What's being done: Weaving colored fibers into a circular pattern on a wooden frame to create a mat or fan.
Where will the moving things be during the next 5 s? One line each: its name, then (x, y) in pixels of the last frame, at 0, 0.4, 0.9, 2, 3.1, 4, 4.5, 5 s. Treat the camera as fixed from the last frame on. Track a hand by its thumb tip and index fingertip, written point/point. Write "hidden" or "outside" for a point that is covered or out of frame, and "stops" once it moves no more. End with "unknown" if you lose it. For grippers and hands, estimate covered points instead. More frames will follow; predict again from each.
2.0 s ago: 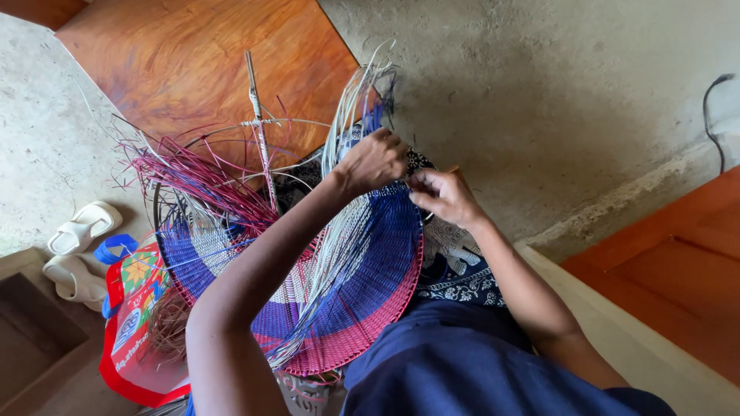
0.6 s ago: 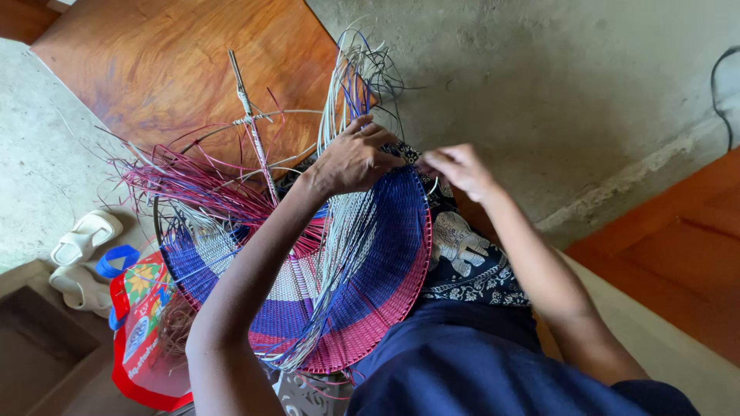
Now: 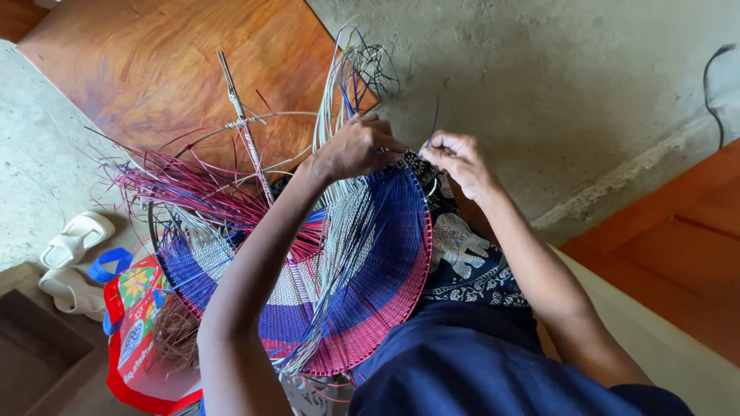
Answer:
round striped woven fan on a hoop frame: (295, 257) (292, 260) (289, 254) (324, 261) (311, 262) (302, 255) (300, 258) (299, 262)
left hand: (403, 160)/(403, 153) (397, 163)/(396, 159) (395, 169)/(388, 157) (434, 165)/(403, 138) (412, 157)/(396, 151) (402, 164)/(392, 150) (408, 165)/(390, 152) (411, 175)/(396, 157)
right hand: (421, 151)/(422, 157) (367, 183)/(368, 192) (407, 186)/(399, 158) (453, 184)/(446, 171) (314, 335)/(297, 333) (438, 113)/(432, 127) (413, 138)/(407, 144) (462, 255)/(453, 248)

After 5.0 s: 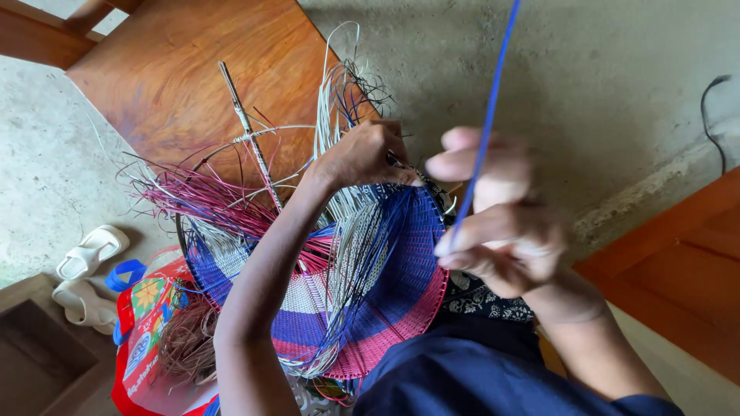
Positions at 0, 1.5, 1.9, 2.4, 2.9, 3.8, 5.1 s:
left hand: (418, 185)/(405, 169) (409, 182)/(398, 171) (408, 172)/(398, 166) (403, 168)/(397, 164) (419, 178)/(390, 173) (410, 190)/(404, 167) (408, 163)/(404, 166)
right hand: (462, 238)/(455, 235) (420, 198)/(412, 185) (421, 175)/(421, 190) (417, 173)/(414, 180) (491, 150)/(477, 160) (416, 193)/(409, 185) (415, 192)/(409, 186)

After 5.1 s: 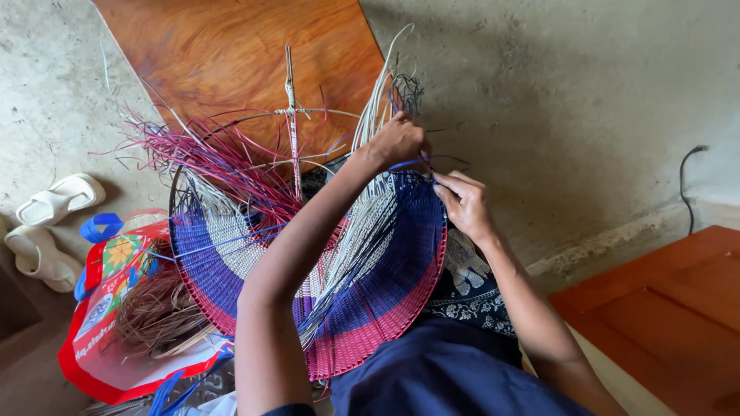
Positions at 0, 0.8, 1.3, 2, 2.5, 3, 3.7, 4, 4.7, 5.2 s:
round striped woven fan on a hoop frame: (305, 248) (306, 242) (314, 225) (300, 243) (295, 245) (296, 243) (296, 248) (296, 251) (299, 253) (302, 248)
left hand: (427, 158)/(423, 161) (418, 149)/(416, 149) (393, 155)/(393, 138) (429, 223)/(430, 202) (416, 192)/(414, 192) (401, 203)/(398, 202) (338, 231)/(339, 230) (291, 233)/(292, 232) (245, 234)/(245, 235) (193, 171)/(185, 165)
right hand: (433, 185)/(429, 179) (434, 159)/(432, 167) (446, 116)/(443, 120) (518, 114)/(502, 117) (360, 253)/(355, 232) (430, 202)/(426, 180) (429, 199)/(426, 185) (428, 200)/(426, 188) (431, 197)/(428, 186) (350, 188)/(351, 195)

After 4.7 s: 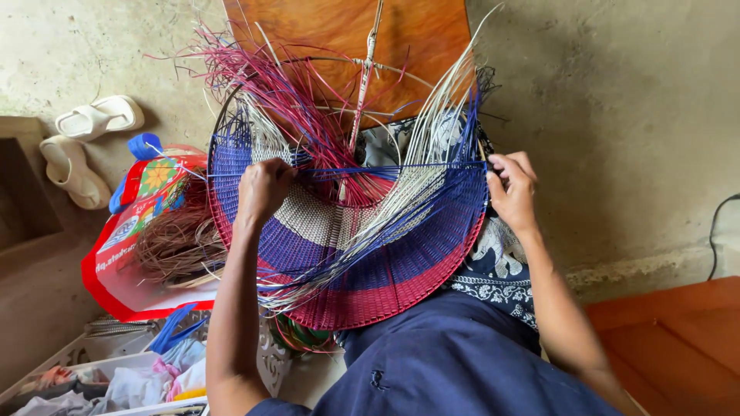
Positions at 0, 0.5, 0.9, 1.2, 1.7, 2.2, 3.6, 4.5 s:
left hand: (293, 174)/(292, 175) (262, 96)/(258, 87) (390, 159)/(388, 160) (394, 169)/(385, 165) (384, 165)/(376, 167) (371, 155)/(367, 163) stops
right hand: (489, 171)/(490, 159) (406, 149)/(405, 156) (409, 160)/(402, 159) (406, 163)/(398, 160) (421, 152)/(419, 153) (403, 135)/(407, 140) (402, 213)/(392, 216) (631, 339)/(575, 298)

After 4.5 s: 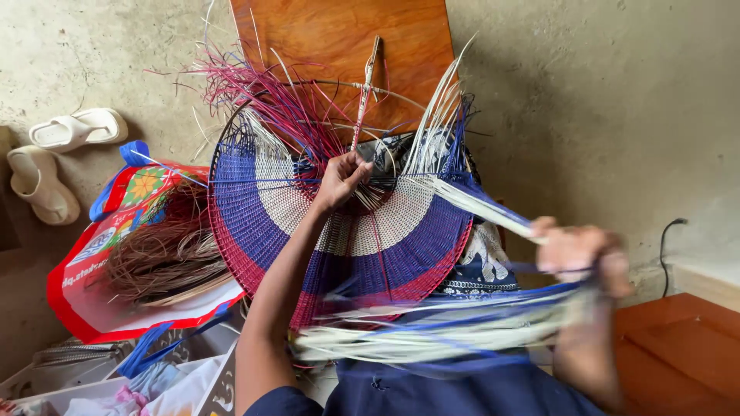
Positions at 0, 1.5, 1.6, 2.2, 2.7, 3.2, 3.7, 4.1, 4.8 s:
left hand: (373, 164)/(368, 173) (298, 169)/(296, 174) (283, 167)/(279, 172) (329, 192)/(326, 192) (343, 185)/(339, 181) (323, 187)/(319, 185) (344, 160)/(343, 159) (315, 141)/(311, 123) (331, 155)/(325, 155)
right hand: (623, 303)/(570, 276) (366, 177)/(365, 175) (365, 176)/(364, 173) (359, 171)/(363, 172) (361, 166)/(364, 167) (363, 164)/(365, 165) (365, 163)/(366, 164) (361, 161)/(366, 165) (354, 163)/(359, 165)

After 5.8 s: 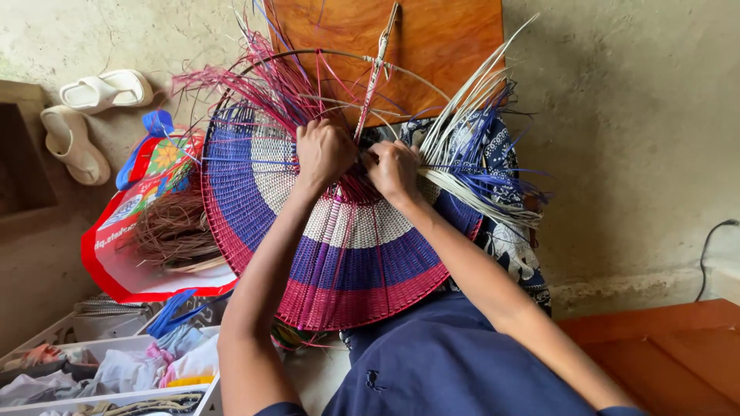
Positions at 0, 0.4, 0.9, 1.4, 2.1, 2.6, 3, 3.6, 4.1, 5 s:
round striped woven fan on a hoop frame: (343, 196) (343, 195) (342, 197) (347, 198) (376, 201) (376, 204) stops
left hand: (346, 141)/(341, 141) (359, 139)/(353, 137) (355, 150)/(347, 152) (352, 153)/(347, 151) (387, 159)/(388, 155) (384, 168)/(381, 160) (380, 178)/(376, 173) (378, 179)/(375, 175) (384, 180)/(378, 178) (385, 191)/(385, 177)
right hand: (360, 152)/(368, 155) (363, 151)/(371, 156) (365, 149)/(373, 156) (360, 156)/(366, 161) (400, 166)/(400, 170) (440, 163)/(437, 158) (441, 192)/(440, 184) (389, 167)/(381, 159) (383, 178)/(392, 175) (376, 194)/(374, 205)

